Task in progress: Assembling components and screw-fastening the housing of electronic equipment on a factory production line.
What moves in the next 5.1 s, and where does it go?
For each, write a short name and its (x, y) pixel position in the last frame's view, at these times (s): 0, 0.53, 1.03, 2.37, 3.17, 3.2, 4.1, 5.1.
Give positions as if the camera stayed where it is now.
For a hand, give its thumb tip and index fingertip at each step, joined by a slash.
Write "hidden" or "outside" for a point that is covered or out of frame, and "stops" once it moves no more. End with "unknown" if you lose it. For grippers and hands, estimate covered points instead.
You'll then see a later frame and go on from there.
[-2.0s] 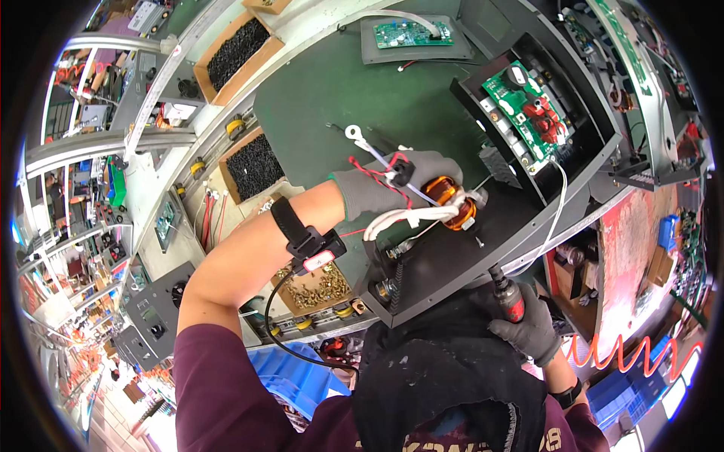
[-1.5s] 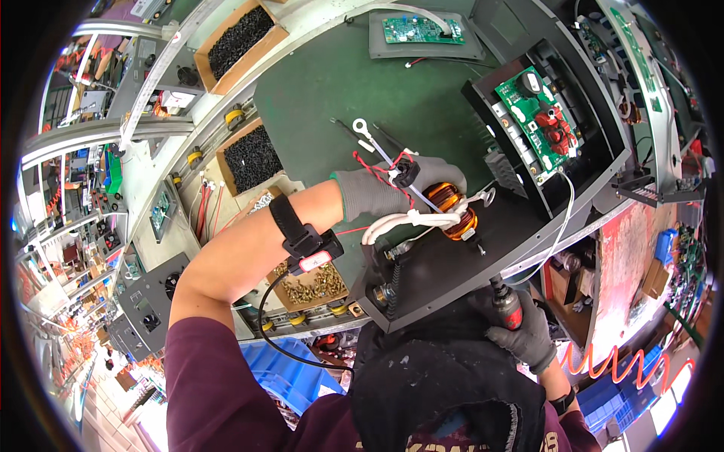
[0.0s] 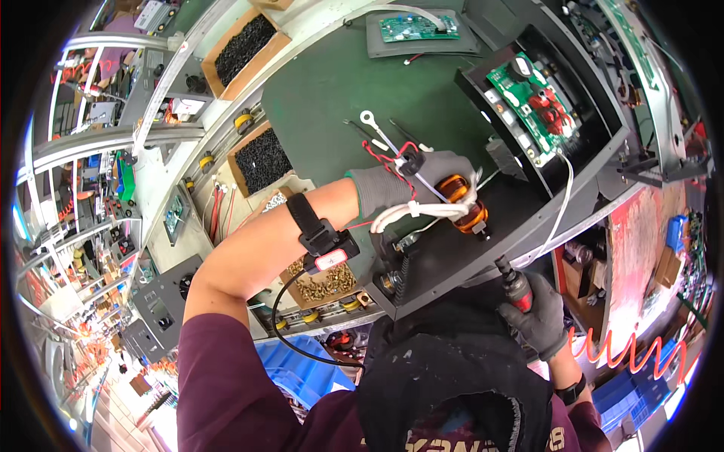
copper toroidal inductor with wire leads: (463, 203) (466, 208) (466, 208) (434, 185) (448, 189) (448, 190) (459, 197) (455, 197)
red pneumatic screwdriver: (517, 290) (500, 270) (495, 301) (496, 286) (497, 281) (498, 281) (498, 267) (514, 271)
left hand: (463, 215)/(473, 191) (378, 284)/(380, 259) (455, 258)/(465, 268) (425, 168)/(408, 170) (455, 187)/(447, 167) (458, 186)/(447, 167) (465, 191)/(450, 168) (432, 174)/(426, 150)
right hand: (503, 309)/(522, 277) (487, 284)/(507, 261) (482, 316)/(501, 290) (484, 314)/(492, 275) (486, 309)/(496, 272) (486, 308)/(496, 272) (490, 286)/(505, 263) (501, 291)/(524, 257)

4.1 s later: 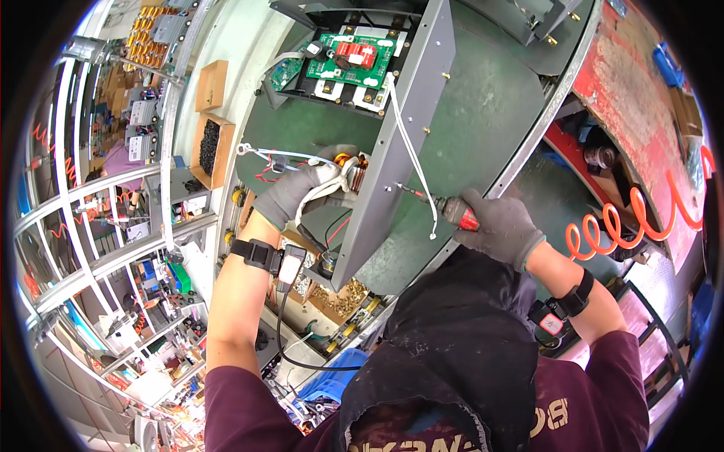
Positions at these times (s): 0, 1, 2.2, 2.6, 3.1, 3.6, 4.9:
silver pneumatic wrench with long socket shaft: (90, 50) (90, 50) (90, 50) hidden hidden (420, 55) (414, 57)
dark grey metal chassis with circuit board and heat sink: (377, 127) (377, 127) (377, 127) (377, 127) (377, 127) (365, 130) (342, 133)
left hand: (333, 165)/(357, 152) (324, 167)/(334, 150) (344, 249)/(359, 240) (327, 241)/(344, 234) (315, 233)/(334, 221) (325, 224)/(342, 226) (328, 218)/(350, 224)
right hand: (463, 235)/(471, 206) (478, 236)/(488, 189) (115, 53)/(123, 27) (72, 70)/(84, 60) unknown

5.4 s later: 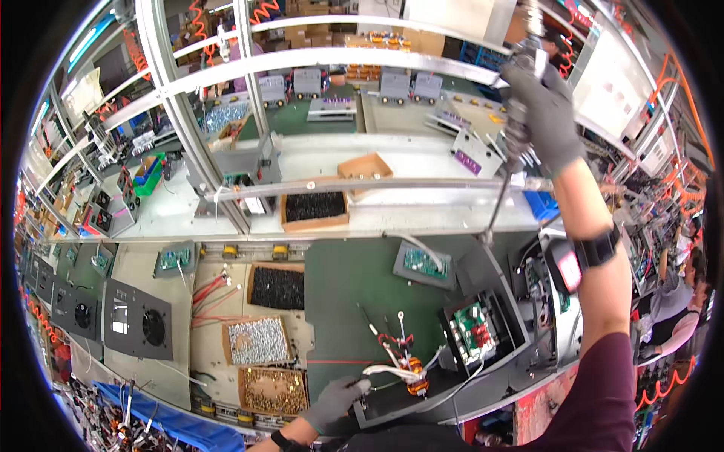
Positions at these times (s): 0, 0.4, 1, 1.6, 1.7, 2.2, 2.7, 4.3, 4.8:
copper toroidal inductor with wire leads: (415, 377) (415, 377) (415, 377) (399, 360) (398, 368) (417, 326) stops
red pneumatic screwdriver: hidden hidden hidden (558, 412) (558, 412) (558, 412) (558, 412) (558, 412) (578, 408)
silver pneumatic wrench with long socket shaft: (524, 79) (476, 69) (436, 89) hidden hidden hidden hidden hidden hidden
dark grey metal chassis with circuit board and heat sink: (455, 362) (455, 353) (461, 364) (437, 362) (432, 369) (448, 331) stops
left hand: (367, 383)/(369, 388) (369, 381)/(373, 380) (372, 385)/(370, 396) (353, 392)/(351, 386) (352, 398)/(353, 390) (358, 402)/(364, 395) (296, 396)/(287, 387) (296, 396)/(294, 392) (409, 362)/(408, 355)
right hand: (513, 73)/(515, 73) (457, 68)/(479, 59) (509, 267)/(509, 259) (508, 408)/(512, 402) (503, 416)/(506, 411) (501, 403)/(499, 404) (466, 314)/(457, 316) (518, 404)/(508, 405) (547, 409)/(546, 409)

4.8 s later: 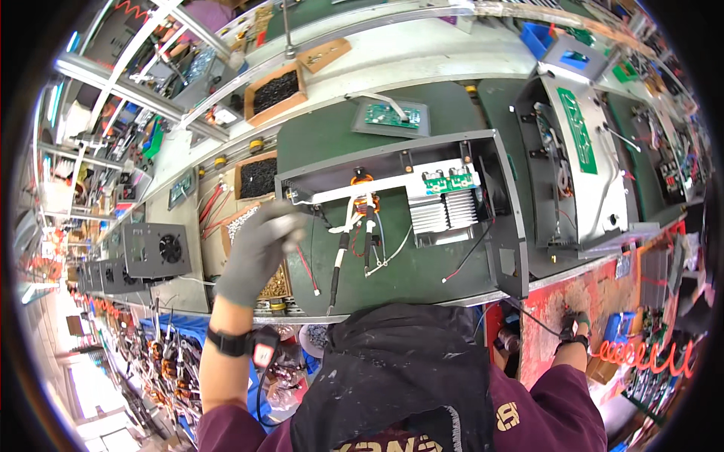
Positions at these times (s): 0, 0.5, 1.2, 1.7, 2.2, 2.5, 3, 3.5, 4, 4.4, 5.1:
red pneumatic screwdriver: (597, 333) (623, 335) (426, 148) (444, 150) (441, 145) (434, 152) (390, 168) (374, 197) (366, 210) (391, 207) (456, 232)
left hand: (288, 220)/(299, 214) (402, 182)/(406, 185) (409, 198)/(403, 183) (416, 189)/(412, 176) (406, 194)/(396, 182) (381, 194)/(384, 185) (358, 187)/(368, 193) (353, 189)/(367, 192) (360, 190)/(372, 193) (356, 195)/(368, 191) (367, 241)/(378, 239)
right hand: (571, 319)/(571, 318) (620, 344)/(618, 327) (414, 157)/(436, 115) (413, 156)/(421, 125) (402, 151)/(410, 134) (401, 155)/(404, 142) (403, 170)/(415, 118) (360, 205)/(382, 151) (364, 228)/(384, 168) (414, 207)/(429, 155) (477, 210)/(466, 198)

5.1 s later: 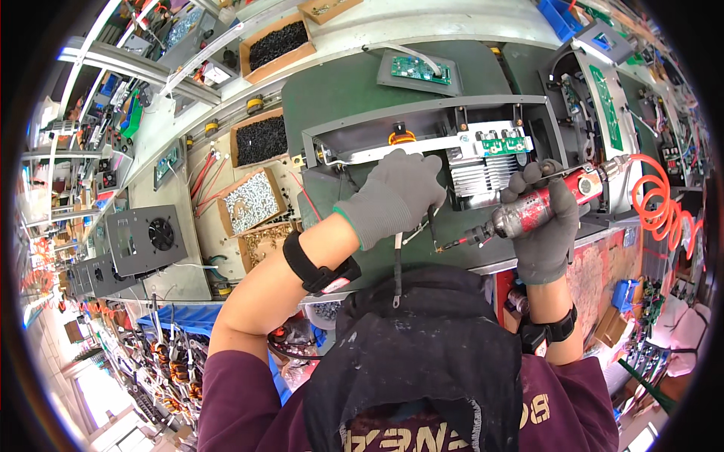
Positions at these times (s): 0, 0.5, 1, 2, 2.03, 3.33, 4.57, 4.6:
red pneumatic screwdriver: (545, 203) (577, 173) (576, 129) (561, 131) (568, 138) (550, 269) (605, 138) (604, 137)
left hand: (416, 207)/(428, 205) (456, 183)/(458, 176) (461, 155)/(458, 150) (458, 177)/(467, 155) (457, 170)/(466, 149) (399, 243)/(426, 227) (490, 169)/(487, 162) (493, 167)/(488, 155)
right hand: (559, 182)/(544, 168) (568, 161)/(565, 136) (564, 118)/(566, 93) (527, 136)/(536, 105) (540, 140)/(549, 106) (571, 269)/(562, 221) (577, 123)/(590, 98) (578, 119)/(592, 97)

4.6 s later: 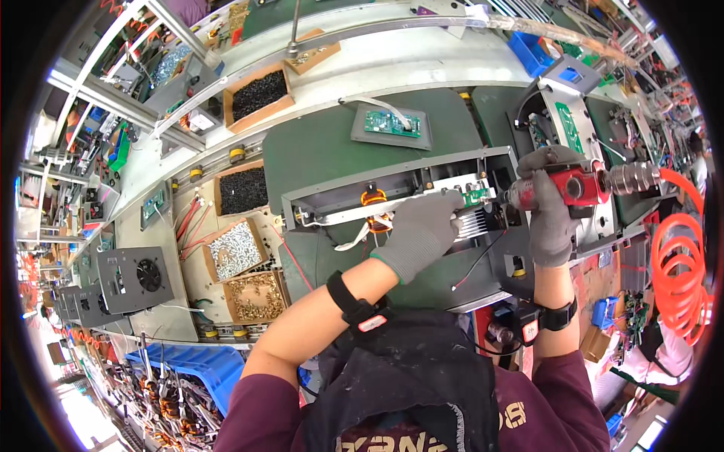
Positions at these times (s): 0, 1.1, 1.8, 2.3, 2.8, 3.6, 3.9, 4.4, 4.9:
red pneumatic screwdriver: (560, 189) (538, 174) (589, 235) (507, 340) (478, 353) (495, 349) (502, 347) (523, 323) (559, 325)
left hand: (458, 221)/(453, 210) (446, 239)/(457, 218) (364, 270)/(365, 251) (304, 374)/(306, 372) (331, 351)/(343, 337) (350, 348)/(355, 335) (336, 367)/(344, 355) (344, 361)/(346, 348) (343, 369)/(351, 358)
right hand: (534, 175)/(549, 151) (501, 169)/(515, 156) (575, 224)/(585, 192) (484, 366)/(487, 344) (472, 377)/(474, 356) (480, 348)/(475, 337) (483, 350)/(480, 331) (507, 339)/(509, 317) (549, 326)/(563, 325)

